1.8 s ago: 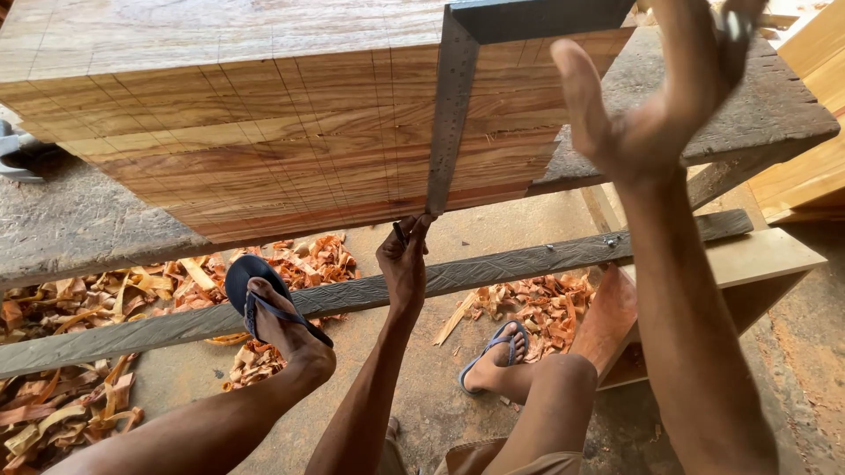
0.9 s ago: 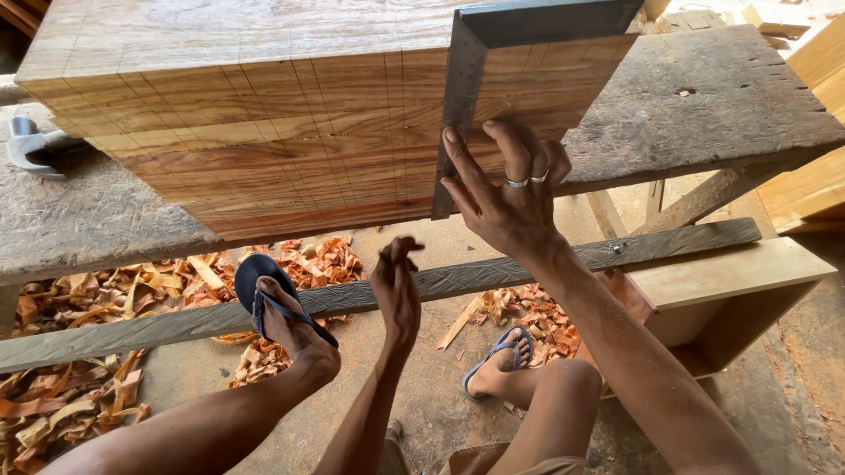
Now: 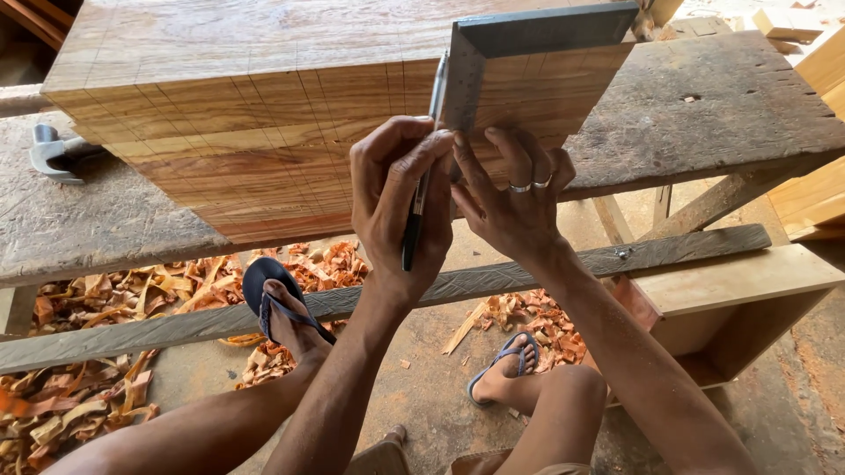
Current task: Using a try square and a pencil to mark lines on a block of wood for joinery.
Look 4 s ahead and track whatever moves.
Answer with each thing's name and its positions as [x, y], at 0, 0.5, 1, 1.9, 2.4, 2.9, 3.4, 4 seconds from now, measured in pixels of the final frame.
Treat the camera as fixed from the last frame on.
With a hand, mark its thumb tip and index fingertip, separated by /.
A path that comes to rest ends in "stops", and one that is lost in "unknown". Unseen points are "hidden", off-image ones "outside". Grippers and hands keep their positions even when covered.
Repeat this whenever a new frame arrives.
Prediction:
clear pen with black cap: [424, 161] [425, 193] [425, 259] [412, 268] [404, 243] [427, 161] [426, 154] [421, 244]
left hand: [453, 154]/[444, 135] [440, 189]/[442, 174] [438, 255]/[437, 244] [426, 262]/[425, 254] [421, 234]/[417, 224] [454, 159]/[449, 144] [443, 147]/[445, 123] [435, 241]/[436, 229]
right hand: [450, 185]/[459, 142] [448, 186]/[458, 141] [448, 191]/[457, 146] [445, 189]/[453, 145] [442, 208]/[455, 155] stops

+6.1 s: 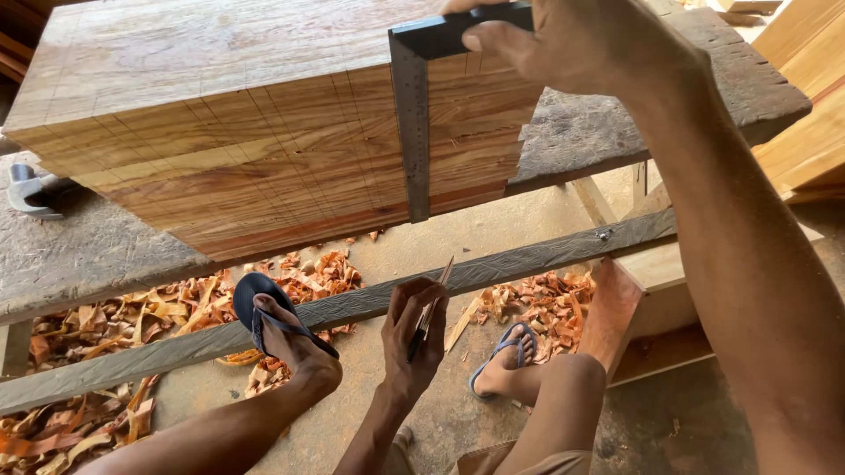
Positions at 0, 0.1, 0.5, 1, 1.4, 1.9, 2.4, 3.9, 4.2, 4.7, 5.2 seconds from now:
metal try square with dark handle: [411, 95] [425, 92] [441, 90] [431, 93] [428, 92] [425, 92] [425, 90] [433, 88] [434, 90] [435, 83] [434, 83]
clear pen with black cap: [430, 309] [432, 309] [430, 310] [429, 315] [429, 312] [427, 313] [427, 312] [402, 301] [386, 297] [371, 215] [394, 151]
left hand: [443, 301]/[443, 292] [444, 302]/[443, 292] [444, 303]/[441, 291] [443, 305]/[442, 294] [443, 305]/[441, 294] [440, 306]/[439, 294] [439, 305]/[438, 294] [417, 291]/[413, 281] [400, 283]/[395, 272] [390, 202]/[379, 191] [414, 145]/[404, 130]
right hand: [467, 51]/[457, 14] [482, 41]/[481, 10] [514, 46]/[531, 10] [503, 43]/[522, 15] [494, 37]/[497, 21] [487, 38]/[486, 19] [491, 37]/[486, 21] [436, 199]/[435, 133] [431, 200]/[437, 136] [428, 194]/[437, 133] [427, 197]/[431, 130]

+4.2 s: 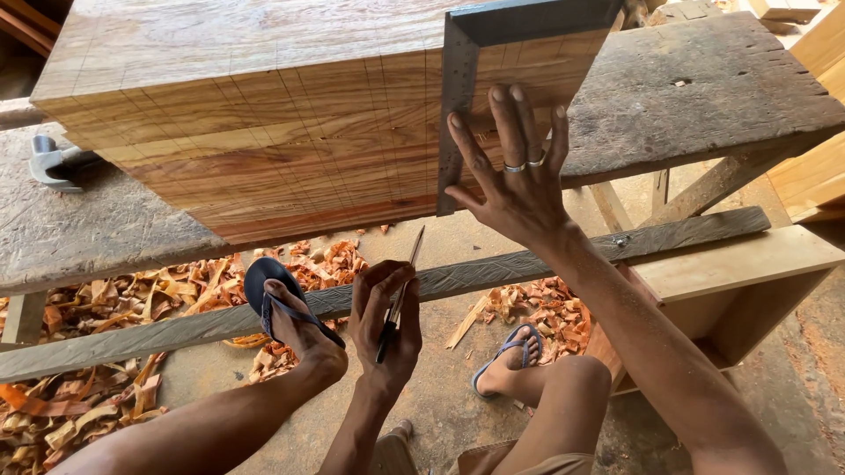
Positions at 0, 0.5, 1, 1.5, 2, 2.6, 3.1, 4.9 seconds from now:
clear pen with black cap: [400, 294] [392, 210] [419, 143] [420, 187] [424, 251] [419, 269] [426, 129] [442, 313]
left hand: [416, 281]/[410, 269] [412, 197]/[402, 185] [440, 137]/[432, 121] [434, 182]/[431, 168] [436, 247]/[435, 234] [430, 261]/[429, 250] [447, 125]/[444, 107] [452, 306]/[451, 297]
right hand: [448, 195]/[460, 129] [445, 189]/[461, 125] [443, 192]/[454, 123] [448, 191]/[457, 126] [449, 195]/[460, 130] [445, 194]/[458, 131] [448, 194]/[460, 125] [506, 44]/[486, 3]

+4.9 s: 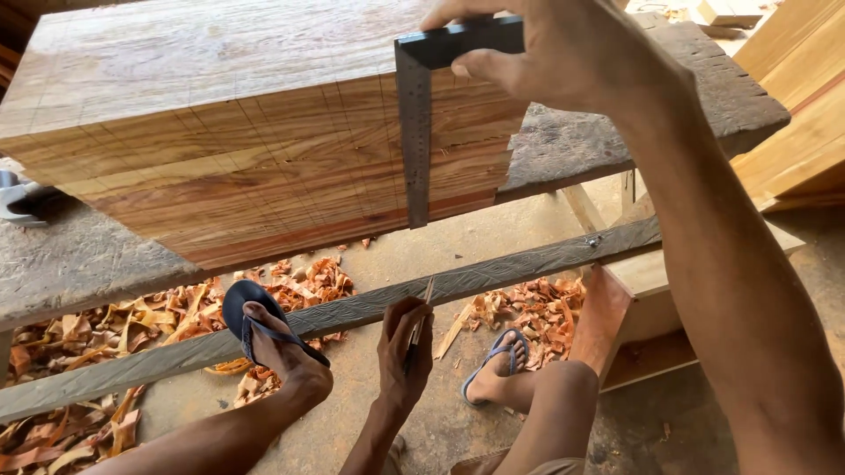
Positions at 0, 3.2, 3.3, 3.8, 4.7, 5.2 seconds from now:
metal try square with dark handle: [415, 106] [464, 90] [476, 98] [718, 135] [569, 122] [569, 122]
clear pen with black cap: [419, 323] [257, 154] [259, 152] [263, 133] [279, 138] [278, 139]
left hand: [428, 316]/[427, 307] [275, 124]/[283, 68] [275, 128]/[282, 70] [286, 107]/[303, 85] [314, 112]/[313, 82] [315, 114]/[310, 78]
right hand: [457, 64]/[436, 26] [522, 45]/[530, 22] [532, 54]/[531, 33] [783, 132]/[778, 120] [487, 168]/[515, 151] [454, 155]/[464, 149]

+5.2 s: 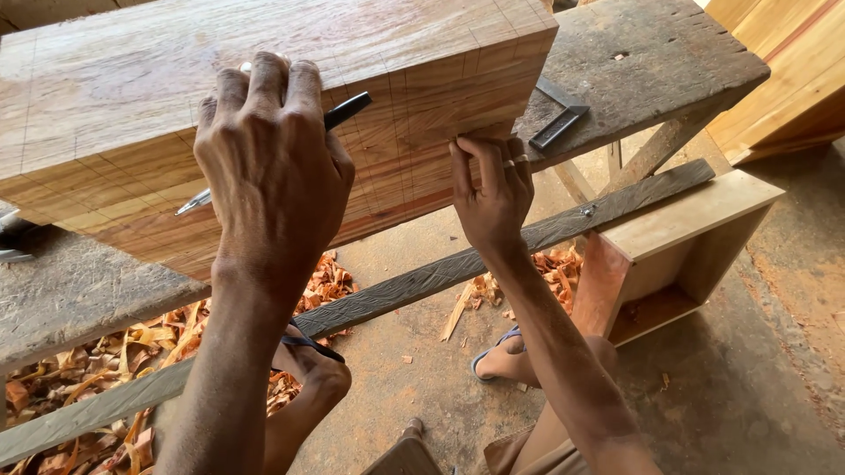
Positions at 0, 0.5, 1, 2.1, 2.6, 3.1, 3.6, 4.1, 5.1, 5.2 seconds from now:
metal try square with dark handle: [560, 98] [560, 98] [560, 98] [560, 98] [560, 98] [560, 98] [560, 98] [573, 105] [543, 330] [542, 320]
clear pen with black cap: [273, 153] [277, 158] [279, 155] [272, 156] [276, 158] [273, 163] [272, 168] [292, 179] [495, 334] [496, 353]
left hand: [310, 122]/[300, 84] [308, 124]/[299, 89] [307, 121]/[298, 89] [299, 119]/[292, 89] [305, 125]/[298, 80] [301, 132]/[292, 93] [298, 133]/[294, 87] [324, 132]/[312, 86] [525, 332]/[512, 333] [523, 333]/[509, 333]
right hand: [452, 147]/[463, 141] [459, 141]/[452, 147] [464, 162]/[475, 146] [480, 157]/[490, 152] [452, 149]/[465, 141] [441, 157]/[441, 169] [553, 145]/[584, 150] [563, 143]/[604, 132] [510, 389]/[547, 348] [502, 390]/[532, 343]

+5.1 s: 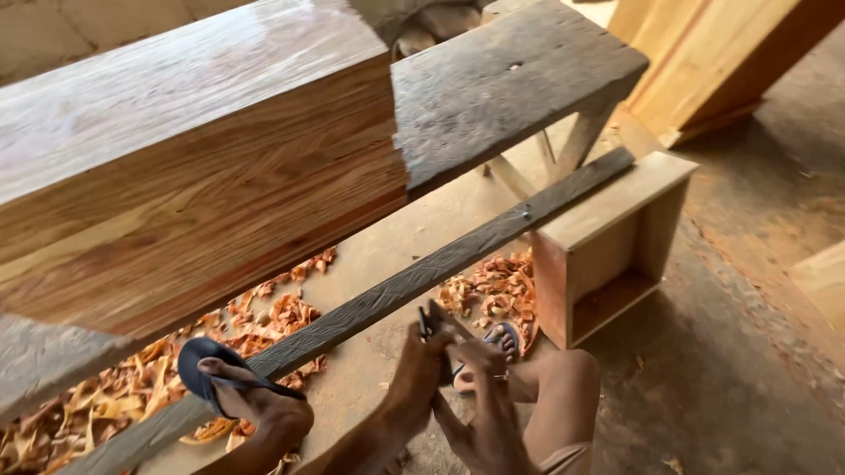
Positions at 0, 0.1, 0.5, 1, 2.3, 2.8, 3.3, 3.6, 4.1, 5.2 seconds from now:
metal try square with dark handle: [452, 326] [454, 318] [466, 330] [325, 156] [314, 107] [301, 111] [299, 114] stops
clear pen with black cap: [426, 338] [427, 355] [420, 400] [451, 406] [411, 208] [446, 271] [461, 286] stops
left hand: [452, 331]/[446, 334] [449, 333]/[440, 335] [417, 317]/[420, 314] [235, 121]/[240, 107] [234, 93]/[227, 68] [223, 104]/[213, 91] [217, 107]/[191, 121] [221, 104]/[198, 119] [223, 103]/[202, 120] [221, 111]/[203, 92]
right hand: [438, 388]/[467, 343] [433, 391]/[460, 342] [426, 434]/[433, 383] [452, 424]/[442, 412] [379, 220]/[384, 211] [429, 282]/[425, 280] [449, 280]/[445, 280] stops

